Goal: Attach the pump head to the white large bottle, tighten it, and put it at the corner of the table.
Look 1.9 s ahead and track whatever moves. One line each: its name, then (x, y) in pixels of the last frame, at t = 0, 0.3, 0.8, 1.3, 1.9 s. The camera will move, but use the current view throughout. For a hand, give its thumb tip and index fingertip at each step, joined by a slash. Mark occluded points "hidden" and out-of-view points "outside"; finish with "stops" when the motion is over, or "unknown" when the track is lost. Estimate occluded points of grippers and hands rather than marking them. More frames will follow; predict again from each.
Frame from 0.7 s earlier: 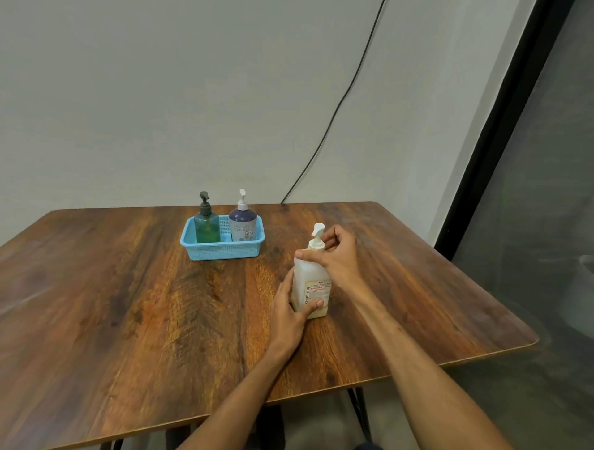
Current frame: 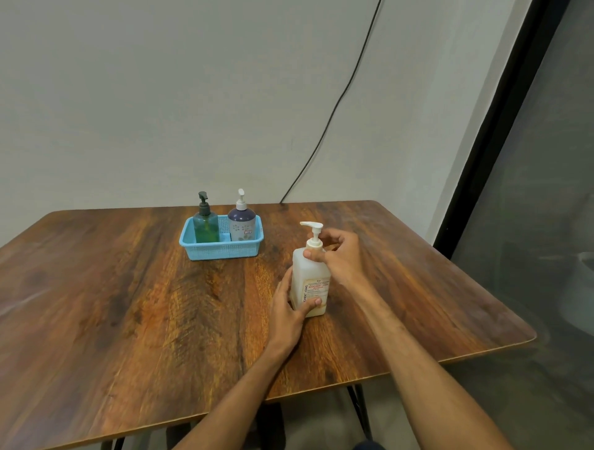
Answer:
large white bottle: (311, 281) (311, 282) (311, 282) (306, 264) (348, 166)
white pump head: (315, 235) (315, 234) (314, 233) (309, 225) (354, 133)
left hand: (320, 298)/(295, 266) (319, 297)/(297, 266) (321, 296)/(289, 262) (308, 275)/(297, 246) (351, 175)/(338, 155)
right hand: (305, 252)/(310, 239) (301, 253)/(310, 241) (320, 275)/(332, 243) (309, 276)/(312, 241) (346, 173)/(351, 151)

